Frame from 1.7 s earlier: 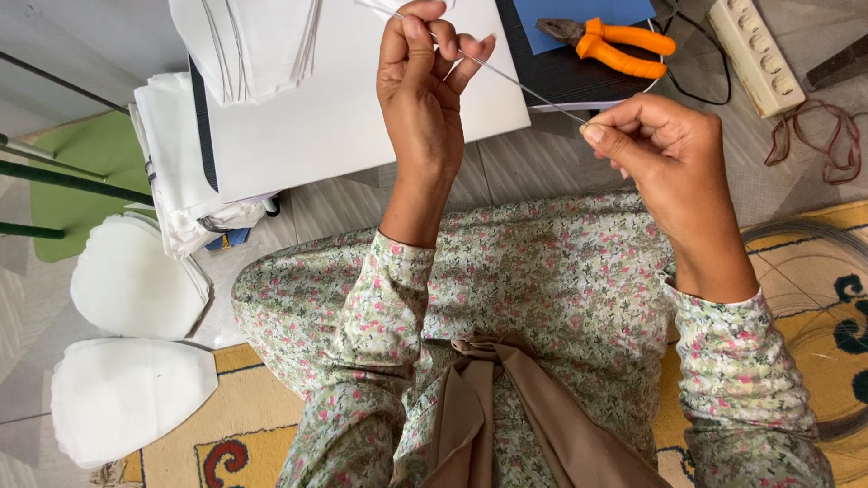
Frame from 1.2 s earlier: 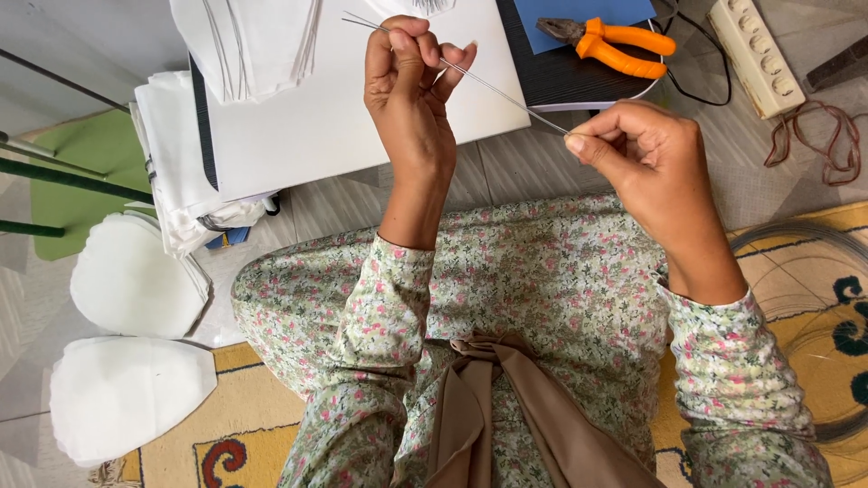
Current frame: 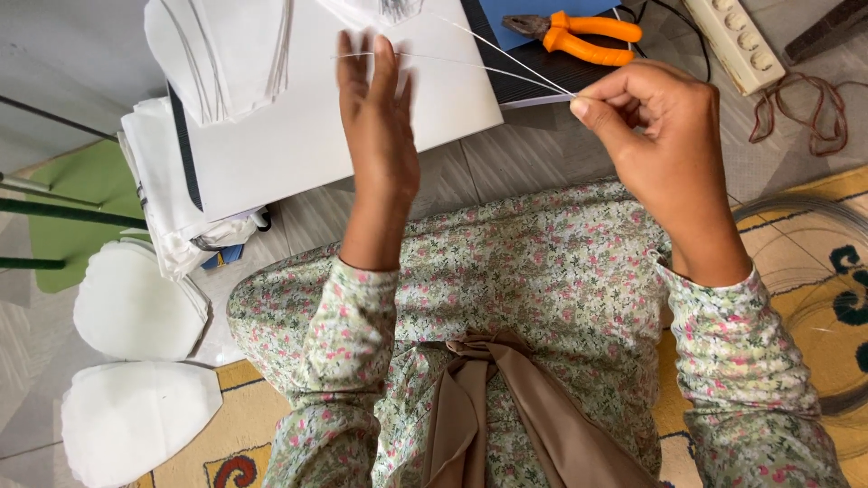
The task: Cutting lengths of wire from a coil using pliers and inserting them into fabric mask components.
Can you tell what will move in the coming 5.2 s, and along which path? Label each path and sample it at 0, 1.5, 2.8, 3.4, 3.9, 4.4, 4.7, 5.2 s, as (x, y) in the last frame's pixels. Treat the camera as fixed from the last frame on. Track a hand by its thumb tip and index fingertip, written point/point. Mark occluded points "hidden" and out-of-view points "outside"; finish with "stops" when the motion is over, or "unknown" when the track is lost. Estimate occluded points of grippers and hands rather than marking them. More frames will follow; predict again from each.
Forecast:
orange-handled pliers: (567, 34) (567, 34) (606, 16) (656, 234) (650, 182) (640, 185) (635, 174) (653, 164)
thin wire strands: (475, 52) (570, 124) (447, 129) (457, 124) (476, 139) (487, 136) (489, 141) (510, 141)
left hand: (380, 52)/(344, 34) (602, 135)/(612, 132) (537, 140)/(556, 131) (551, 118)/(569, 105) (554, 131)/(612, 113) (562, 123)/(622, 98) (570, 131)/(628, 107) (587, 134)/(632, 113)
right hand: (576, 99)/(580, 105) (657, 133)/(654, 139) (599, 21)/(606, 29) (650, 261)/(638, 232) (638, 214)/(630, 179) (626, 215)/(618, 181) (623, 208)/(614, 183) (630, 202)/(637, 154)

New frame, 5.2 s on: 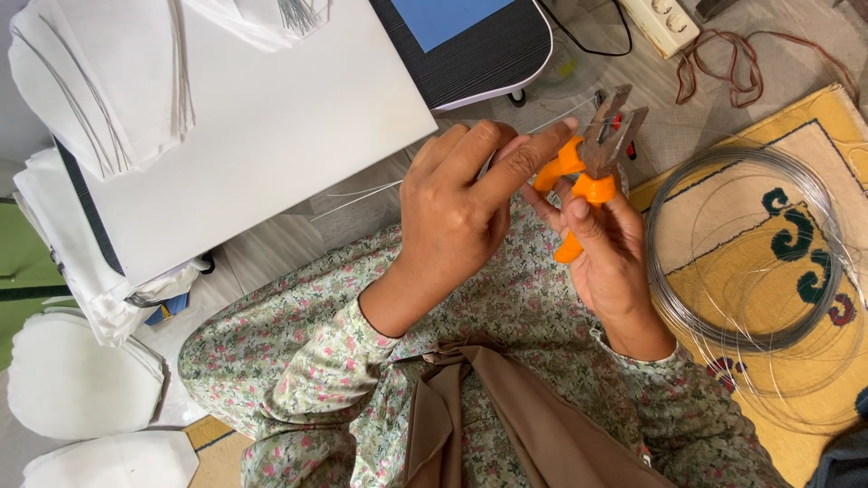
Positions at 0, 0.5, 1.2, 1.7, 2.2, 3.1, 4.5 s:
orange-handled pliers: (591, 168) (597, 164) (587, 160) (586, 158) (575, 150) (564, 145) (546, 111)
thin wire strands: (441, 167) (445, 168) (440, 171) (437, 171) (436, 172) (417, 182) (402, 161)
left hand: (519, 149)/(561, 123) (529, 152)/(571, 125) (524, 153)/(562, 126) (523, 157)/(564, 126) (525, 159)/(551, 119) (495, 156)/(521, 114) (474, 125)/(489, 109)
right hand: (575, 206)/(574, 153) (577, 200)/(572, 149) (563, 193)/(564, 148) (556, 184)/(563, 134) (545, 166)/(575, 152) (528, 141)/(537, 152) (529, 119)/(575, 77)

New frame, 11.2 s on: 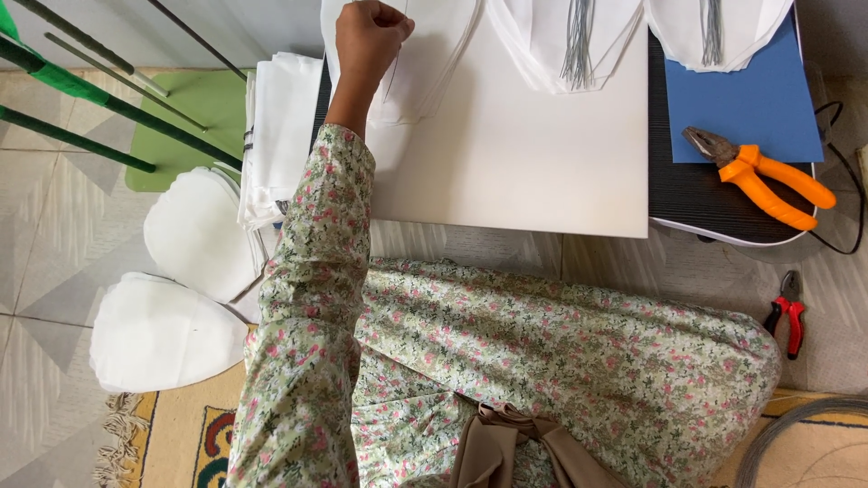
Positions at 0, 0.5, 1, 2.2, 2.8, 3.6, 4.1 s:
thin wire strands: (397, 52) (391, 63) hidden (460, 84) stops
left hand: (410, 27)/(404, 27) (394, 52)/(389, 48) (421, 41)/(404, 28) outside outside outside outside

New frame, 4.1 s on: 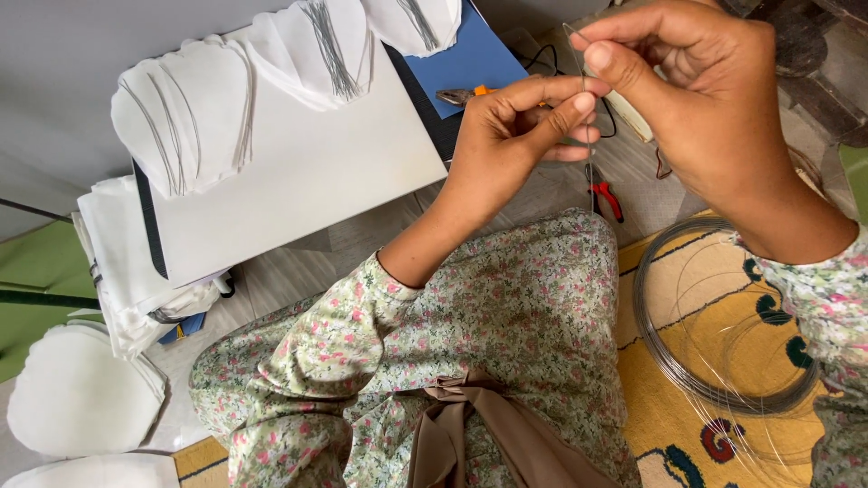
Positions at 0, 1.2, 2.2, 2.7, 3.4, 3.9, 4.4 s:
thin wire strands: (586, 95) (569, 61) (600, 57) (612, 73) (622, 74) (601, 85) (632, 73)
left hand: (586, 106)/(602, 88) (581, 101)/(579, 96) (611, 88)/(608, 77) (613, 94)/(618, 81) (620, 89)/(624, 77) (607, 100)/(618, 107) (646, 81)/(679, 74)
right hand: (591, 45)/(585, 32) (589, 29)/(587, 22) (602, 26)/(604, 12) (600, 35)/(602, 25) (608, 32)/(608, 22) (579, 59)/(579, 49) (605, 17)/(662, 44)

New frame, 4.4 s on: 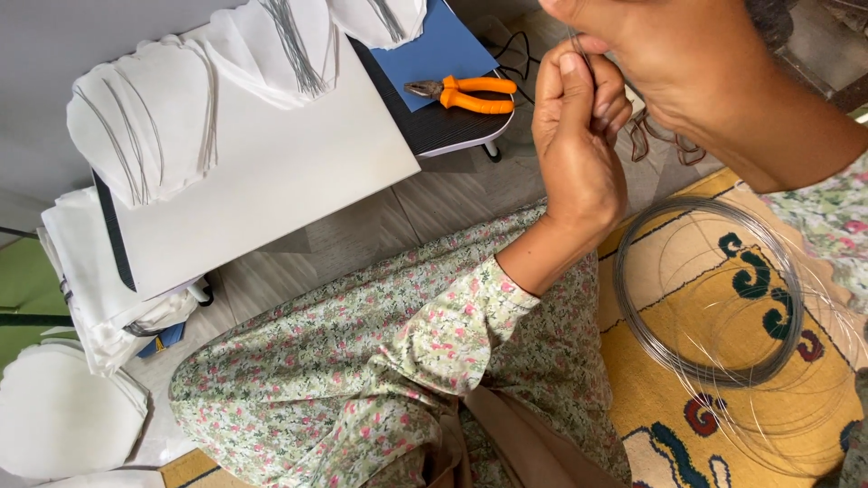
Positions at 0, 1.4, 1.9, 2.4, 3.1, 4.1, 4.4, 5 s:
thin wire strands: (583, 54) (628, 114) (543, 105) (461, 113) (261, 130) (261, 144) (265, 152) (277, 163)
left hand: (595, 61)/(628, 52) (647, 130)/(659, 117) (593, 133)/(597, 131) (529, 134)/(535, 128) (175, 129)/(208, 113) (142, 146)/(159, 120) (145, 154)/(164, 129) (154, 160)/(175, 142)

